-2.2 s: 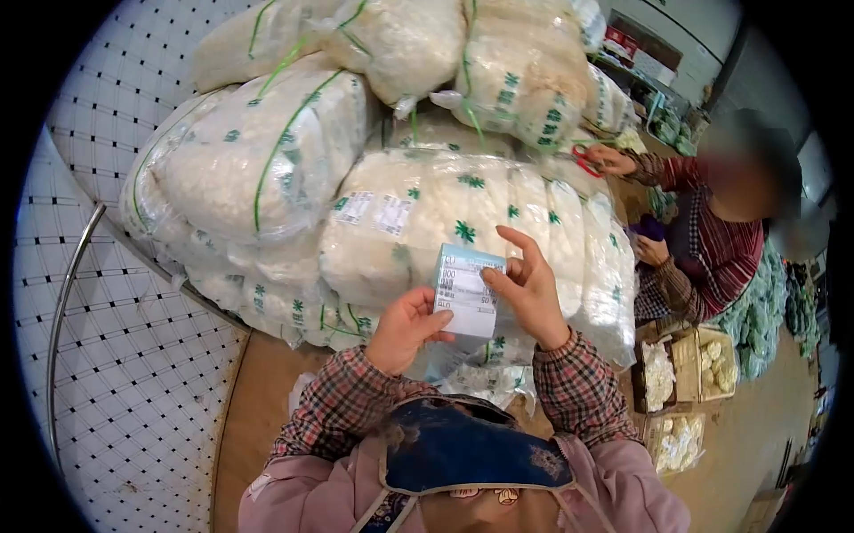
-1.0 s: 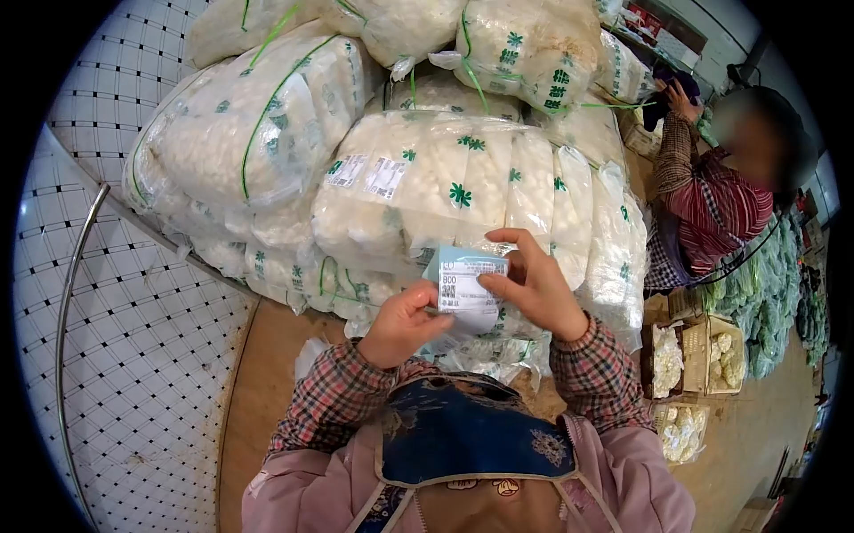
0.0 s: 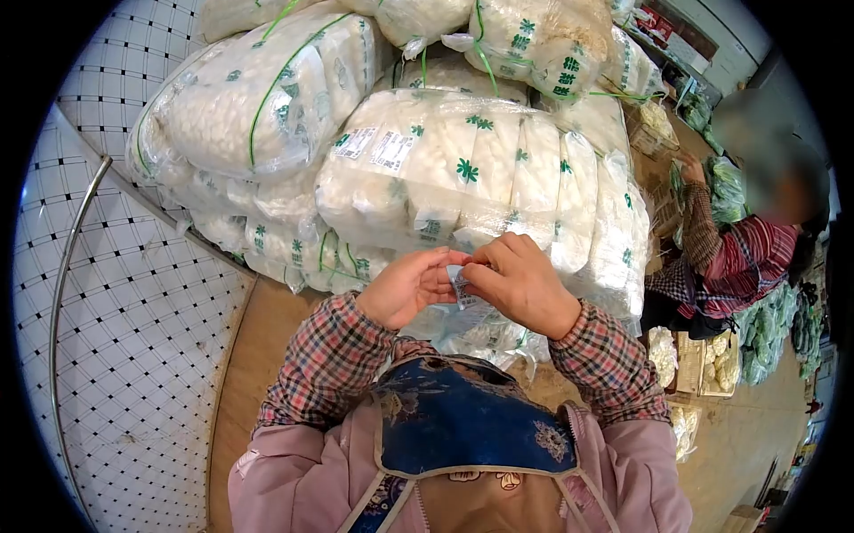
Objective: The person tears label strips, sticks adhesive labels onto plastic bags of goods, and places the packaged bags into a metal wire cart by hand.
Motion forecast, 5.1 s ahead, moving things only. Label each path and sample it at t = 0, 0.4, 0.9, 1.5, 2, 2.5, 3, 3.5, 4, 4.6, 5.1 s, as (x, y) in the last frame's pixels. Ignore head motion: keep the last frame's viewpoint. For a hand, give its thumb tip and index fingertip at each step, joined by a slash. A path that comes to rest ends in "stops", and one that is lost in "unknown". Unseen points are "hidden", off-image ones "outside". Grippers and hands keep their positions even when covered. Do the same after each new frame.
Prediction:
label strip with blue backing: (462, 290) (437, 280) (411, 249) (405, 250) (369, 202) (495, 187) (500, 194) (490, 214) (487, 222) (501, 248) (492, 238)
white printed adhesive label: (462, 281) (451, 303) (442, 157) (417, 151) (394, 146) (442, 155) stops
white printed adhesive label: hidden hidden hidden hidden hidden (478, 221) (476, 238) (456, 268) (454, 280) (456, 305) (468, 273)
left hand: (438, 246)/(468, 256) (434, 242)/(451, 243) (407, 212)/(409, 173) (396, 222)/(412, 193) (344, 156)/(364, 143) (448, 260)/(459, 234) (451, 267)/(459, 250) (431, 291)/(438, 274) (426, 296)/(433, 282) (426, 318)/(435, 305) (439, 297)/(448, 281)
right hand: (483, 283)/(480, 274) (477, 290)/(476, 285) (445, 139)/(453, 142) (412, 170)/(430, 129) (408, 155)/(412, 130) (530, 130)/(517, 127) (539, 152)/(527, 144) (557, 138)/(546, 129) (571, 147)/(547, 137) (582, 189)/(562, 179) (541, 262)/(547, 249)

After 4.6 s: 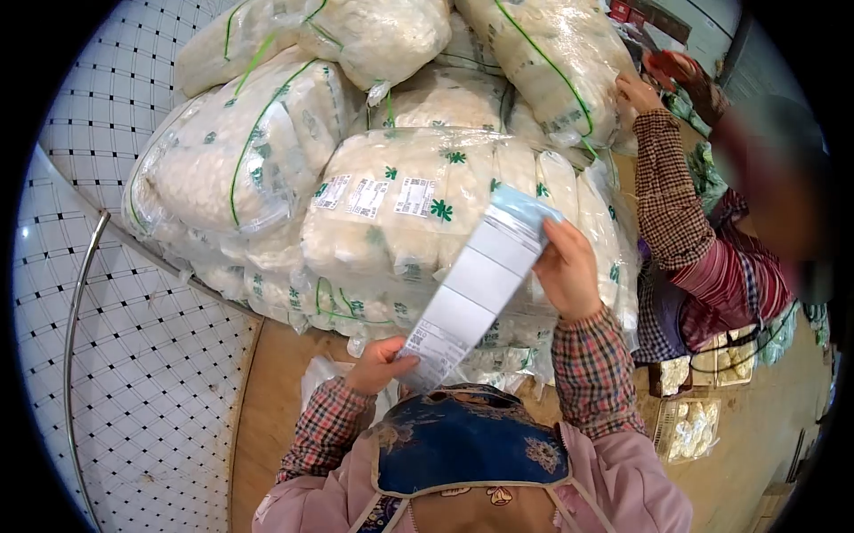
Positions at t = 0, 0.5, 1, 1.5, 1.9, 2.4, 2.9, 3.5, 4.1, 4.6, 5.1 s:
label strip with blue backing: (476, 286) (469, 276) (458, 291) (456, 292) (363, 369) (339, 368) (362, 336) (434, 301) (440, 318) (430, 342) (455, 315)
white printed adhesive label: (438, 346) (451, 314) (434, 345) (433, 345) (490, 179) (463, 185) (458, 193) (465, 197) stops
white printed adhesive label: hidden hidden hidden hidden hidden hidden hidden (438, 286) (533, 162) (503, 200) (506, 200)
white printed adhesive label: hidden hidden hidden hidden hidden hidden hidden (431, 329) (431, 346) (428, 347) (452, 319)
left hand: (414, 358)/(423, 345) (422, 339)/(432, 322) (434, 357)/(443, 344) (434, 358)/(442, 343) (315, 379)/(321, 369) (322, 385)/(331, 371) (345, 347)/(354, 315) (422, 331)/(424, 309) (424, 337)/(430, 317) (420, 341)/(423, 324) (437, 320)/(445, 296)
right hand: (550, 218)/(529, 212) (512, 301)/(516, 288) (446, 350)/(453, 338) (448, 347)/(450, 336) (501, 156)/(496, 162) (477, 178)/(467, 172) (470, 234)/(457, 187) (461, 281)/(478, 237) (545, 160)/(539, 156) (526, 199)/(517, 186) (519, 247)/(504, 210)

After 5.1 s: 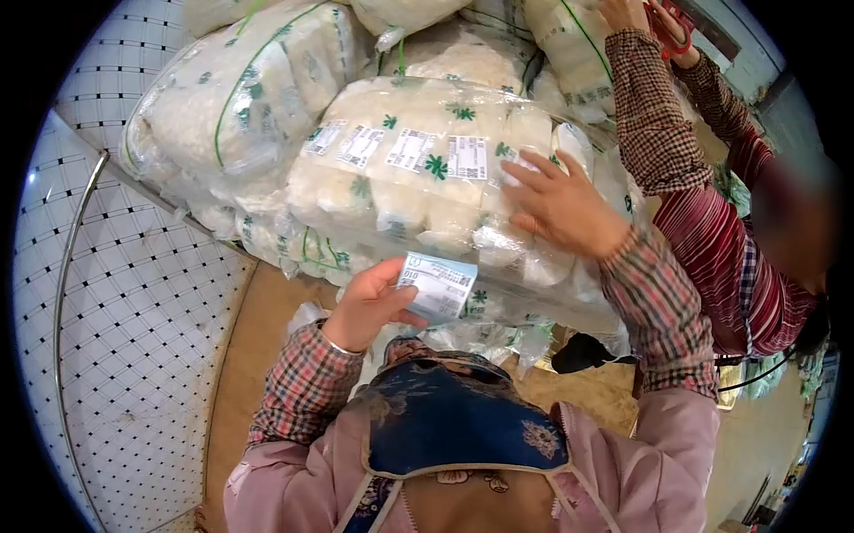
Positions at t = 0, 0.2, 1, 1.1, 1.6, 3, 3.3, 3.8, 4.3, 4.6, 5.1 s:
label strip with blue backing: (436, 286) (444, 289) (452, 288) (442, 303) (455, 317) (397, 231) (398, 254) (508, 310) (481, 302) (524, 380) (592, 344)
white printed adhesive label: (434, 290) (444, 289) (593, 149) (579, 149) (563, 195) hidden (562, 193) stops
white printed adhesive label: hidden hidden hidden hidden hidden hidden (411, 350) (510, 391) (665, 189) (615, 204) (627, 200)
white printed adhesive label: hidden hidden hidden hidden hidden hidden hidden hidden (483, 387) (534, 375) (616, 333)
left hand: (416, 289)/(429, 265) (423, 289)/(435, 261) (429, 313)/(441, 303) (421, 315)/(432, 303) (437, 324)/(446, 310) (389, 355)/(399, 342) (394, 309)/(405, 288) (497, 403)/(504, 389) (461, 384)/(468, 356) (515, 379)/(505, 344) (575, 355)/(564, 313)
right hand: (519, 224)/(508, 181) (474, 295)/(484, 241) (610, 141)/(601, 147) (598, 146)/(591, 145) (571, 216)/(574, 166) (452, 154)/(476, 122) (422, 327)/(420, 276) (524, 393)/(524, 374) (677, 194)/(671, 187) (624, 227)/(616, 201) (614, 322)/(600, 272)

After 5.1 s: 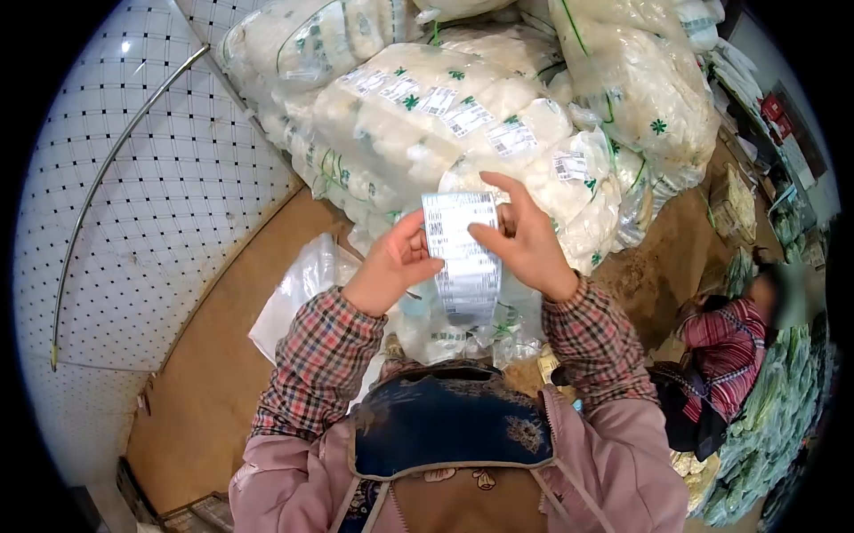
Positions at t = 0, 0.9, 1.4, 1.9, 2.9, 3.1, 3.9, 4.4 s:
label strip with blue backing: (463, 256) (426, 251) (485, 329) (536, 398) (340, 393) (319, 394) (335, 468) (322, 472)
white printed adhesive label: (459, 217) (646, 186) (639, 201) (623, 215) (580, 252) (580, 252) hidden hidden
left hand: (441, 259)/(446, 216) (385, 203)/(397, 180) (575, 288)/(583, 275) (572, 356)/(585, 343) (335, 403)/(318, 369) (319, 431)/(305, 401) (330, 510)/(336, 498) (323, 517)/(326, 503)
right hand: (480, 226)/(488, 181) (666, 184)/(647, 174) (636, 202)/(632, 191) (587, 247)/(598, 197) (347, 368)/(349, 373) (319, 376)/(309, 353) (332, 378)/(331, 342) (317, 371)/(318, 330)

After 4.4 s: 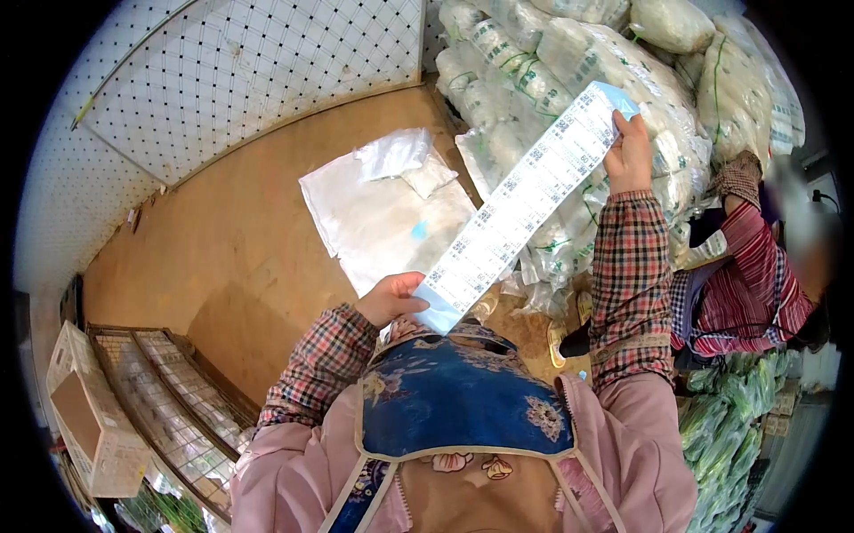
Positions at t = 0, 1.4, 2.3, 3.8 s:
label strip with blue backing: (523, 204) (582, 167) (467, 205) (468, 47)
left hand: (426, 302)/(439, 284) (546, 204)/(554, 191) (476, 179)/(512, 180) (536, 25)/(535, 15)
right hand: (617, 108)/(619, 95) (631, 111)/(633, 91) (491, 171)/(490, 126) (705, 122)/(717, 121)

